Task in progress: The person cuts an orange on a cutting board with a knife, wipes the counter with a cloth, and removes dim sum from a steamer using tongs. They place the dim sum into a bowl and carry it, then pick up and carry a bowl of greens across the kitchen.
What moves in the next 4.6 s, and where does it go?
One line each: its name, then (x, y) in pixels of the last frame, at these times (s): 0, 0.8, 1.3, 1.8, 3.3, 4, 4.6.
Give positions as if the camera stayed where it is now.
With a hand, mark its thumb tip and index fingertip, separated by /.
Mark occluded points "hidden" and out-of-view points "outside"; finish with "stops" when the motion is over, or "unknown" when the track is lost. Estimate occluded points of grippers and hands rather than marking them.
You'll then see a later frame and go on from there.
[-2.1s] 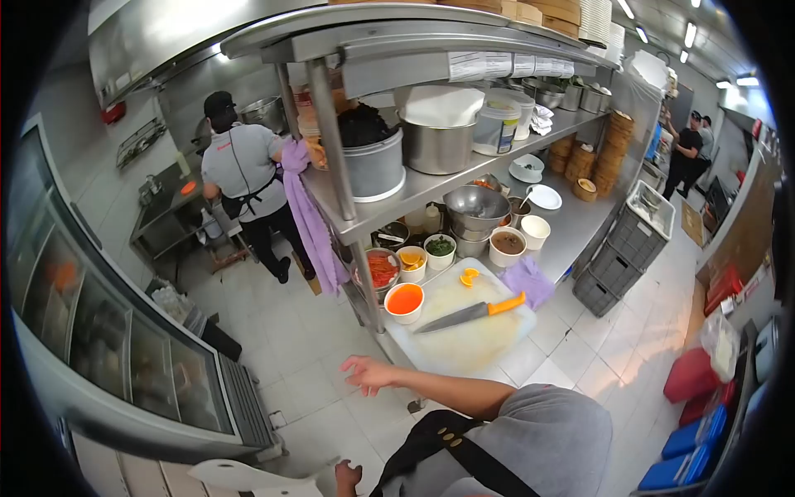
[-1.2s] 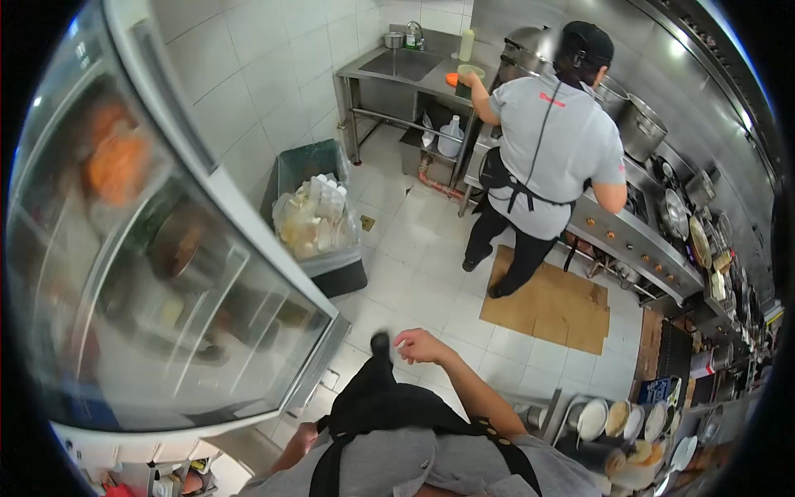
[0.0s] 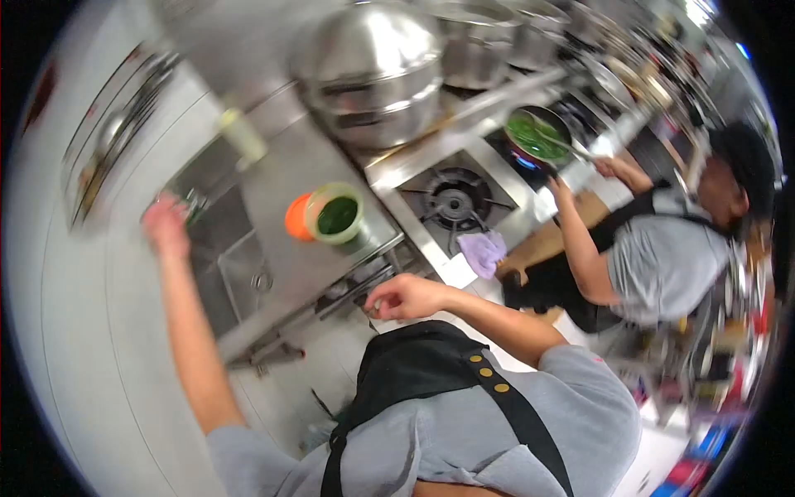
metal tongs with red grip: (149, 84) (92, 151) (340, 148) (501, 185) outside outside outside
domed steel steamer lid: (370, 47) (370, 47) (370, 47) (374, 41) (295, 2) stops
large pale bamboo basket of white dumplings: hidden hidden hidden hidden (362, 17) (402, 24) (401, 25)
left hand: (165, 200)/(164, 196) (75, 194)/(79, 179) (287, 50)/(292, 44) outside outside stops
right hand: (390, 316)/(373, 309) (148, 146)/(125, 121) (361, 167)/(358, 145) (454, 163)/(463, 170) outside outside outside

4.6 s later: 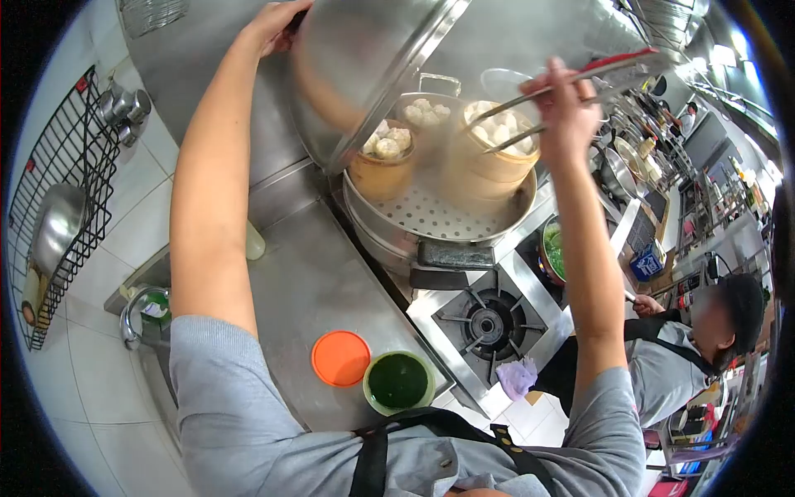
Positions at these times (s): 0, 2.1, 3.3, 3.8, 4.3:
metal tongs with red grip: (581, 91) (612, 231) hidden hidden (662, 212)
domed steel steamer lid: (370, 62) (362, 84) hidden hidden (360, 93)
small dark bamboo basket of dim sum: (381, 184) (381, 184) hidden hidden (274, 351)
left hand: outside/(316, 13) (290, 8)/(298, 21) unknown
right hand: (554, 63)/(550, 72) (578, 141)/(567, 152) unknown

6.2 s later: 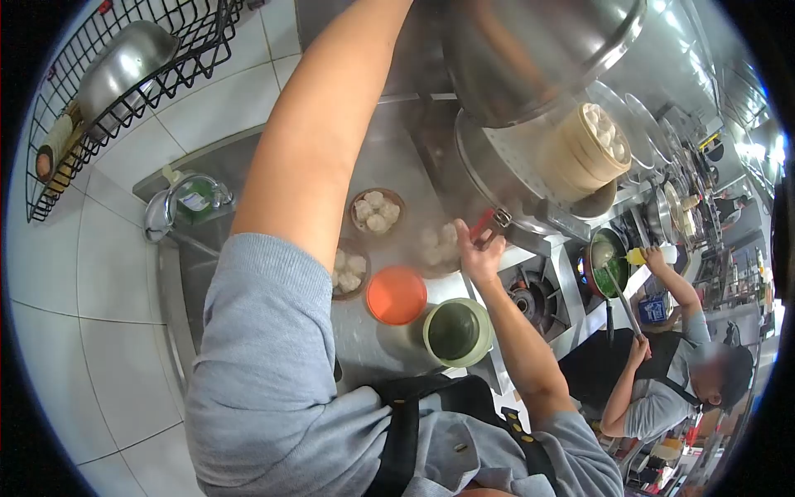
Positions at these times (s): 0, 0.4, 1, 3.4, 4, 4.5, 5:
metal tongs with red grip: hidden (704, 167) hidden (711, 179) (682, 123) (650, 140) (630, 148)
domed steel steamer lid: hidden (534, 55) (540, 35) (504, 64) (532, 56) (528, 51) (533, 45)
large pale bamboo basket of white dumplings: (598, 140) (598, 140) (598, 140) (598, 140) (596, 123) (537, 156) (533, 169)

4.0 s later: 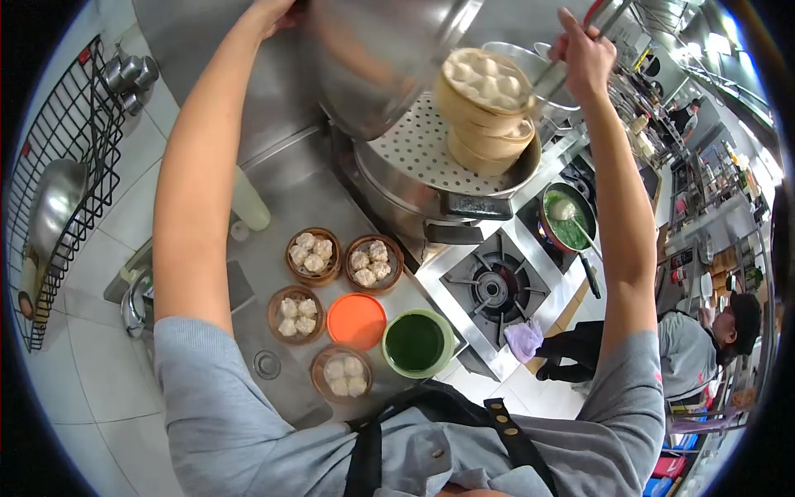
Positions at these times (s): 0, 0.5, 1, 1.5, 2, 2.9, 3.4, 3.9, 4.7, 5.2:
metal tongs with red grip: (576, 50) (545, 85) (525, 102) (584, 86) (559, 68) (522, 27) (638, 199) (204, 269) (111, 220) (81, 199)
domed steel steamer lid: (389, 52) (388, 47) (389, 40) (389, 42) (390, 42) (388, 38) (465, 122) (443, 122) stops
large pale bamboo basket of white dumplings: (484, 89) (435, 148) (437, 161) (436, 162) (436, 162) (436, 162) hidden hidden hidden hidden
large pale bamboo basket of white dumplings: (492, 133) (492, 133) (492, 133) (498, 122) (494, 117) (430, 103) hidden hidden hidden hidden
left hand: outside outside outside outside outside outside (503, 59)/(487, 44) (244, 299)/(237, 289) unknown
right hand: (561, 13)/(568, 36) (514, 66)/(523, 90) (506, 89)/(509, 99) (572, 72)/(568, 82) (543, 45)/(544, 69) (508, 21)/(508, 28) (641, 208)/(646, 197) (306, 365)/(316, 344) unknown

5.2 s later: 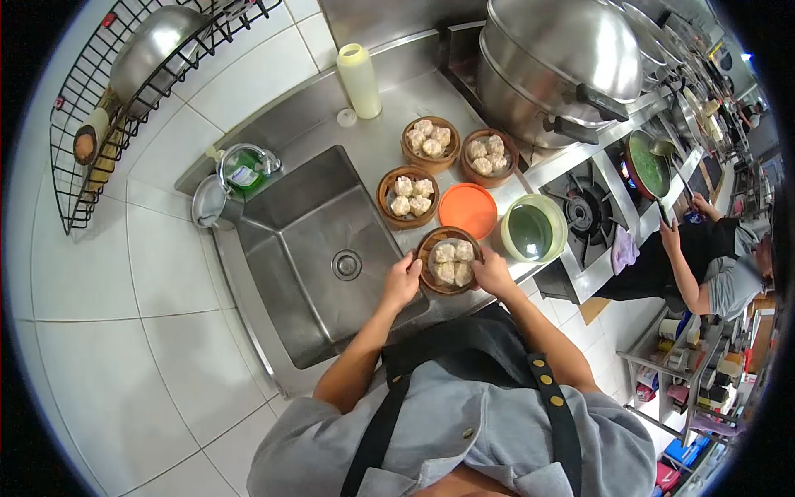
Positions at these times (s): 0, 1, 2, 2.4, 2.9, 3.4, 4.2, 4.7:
small dark bamboo basket of dim sum: (430, 142) (431, 138) (407, 173) (405, 170) (395, 168) (395, 168) (395, 168) (397, 181)
small dark bamboo basket of dim sum: (489, 157) (489, 157) (487, 154) (456, 146) (418, 102) (406, 170) (404, 167) (399, 170)
small dark bamboo basket of dim sum: (448, 261) (407, 186) (407, 186) hidden hidden hidden hidden hidden
left hand: (418, 256)/(411, 248) (411, 129)/(409, 128) (370, 173)/(374, 166) (365, 167)/(369, 165) (335, 132)/(343, 125) (370, 155)/(373, 139) (368, 160)/(370, 141) (358, 173)/(378, 164)
right hand: (474, 256)/(473, 244) (441, 147)/(449, 160) (500, 153)/(505, 156) (477, 146)/(487, 144) (447, 99)/(457, 108) (442, 160)/(447, 164) (455, 158)/(443, 166) (433, 145)/(412, 154)

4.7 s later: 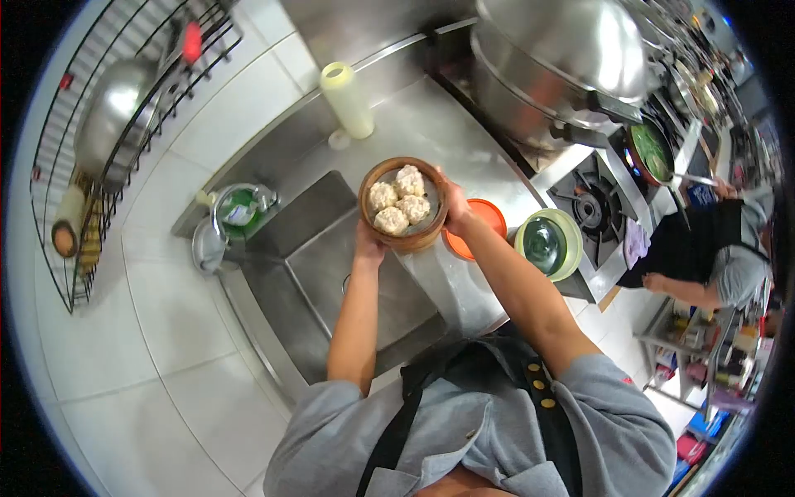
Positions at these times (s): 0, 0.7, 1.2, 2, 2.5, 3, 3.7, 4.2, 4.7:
small dark bamboo basket of dim sum: (405, 224) (538, 389) hidden hidden hidden (715, 440) (742, 395) (752, 347) (754, 308)
small dark bamboo basket of dim sum: hidden hidden hidden hidden hidden hidden (736, 397) (747, 352) (751, 314)
small dark bamboo basket of dim sum: (402, 200) (474, 363) (677, 401) (696, 453) (695, 467) (717, 434) (744, 388) (754, 341) (755, 302)
small dark bamboo basket of dim sum: hidden (508, 379) hidden hidden hidden hidden (738, 395) (749, 349) (752, 311)
left hand: (360, 206)/(379, 192) (407, 353)/(426, 322) (665, 370)/(663, 367) (703, 435)/(694, 441) (701, 452)/(696, 456) (720, 421)/(718, 423) (742, 382)/(741, 380) (752, 337)/(752, 335) (750, 301)/(749, 299)
right hand: (436, 167)/(414, 177) (559, 301)/(506, 310) (701, 399)/(689, 382) (689, 473)/(691, 459) (691, 479)/(695, 471) (717, 441)/(718, 433) unknown

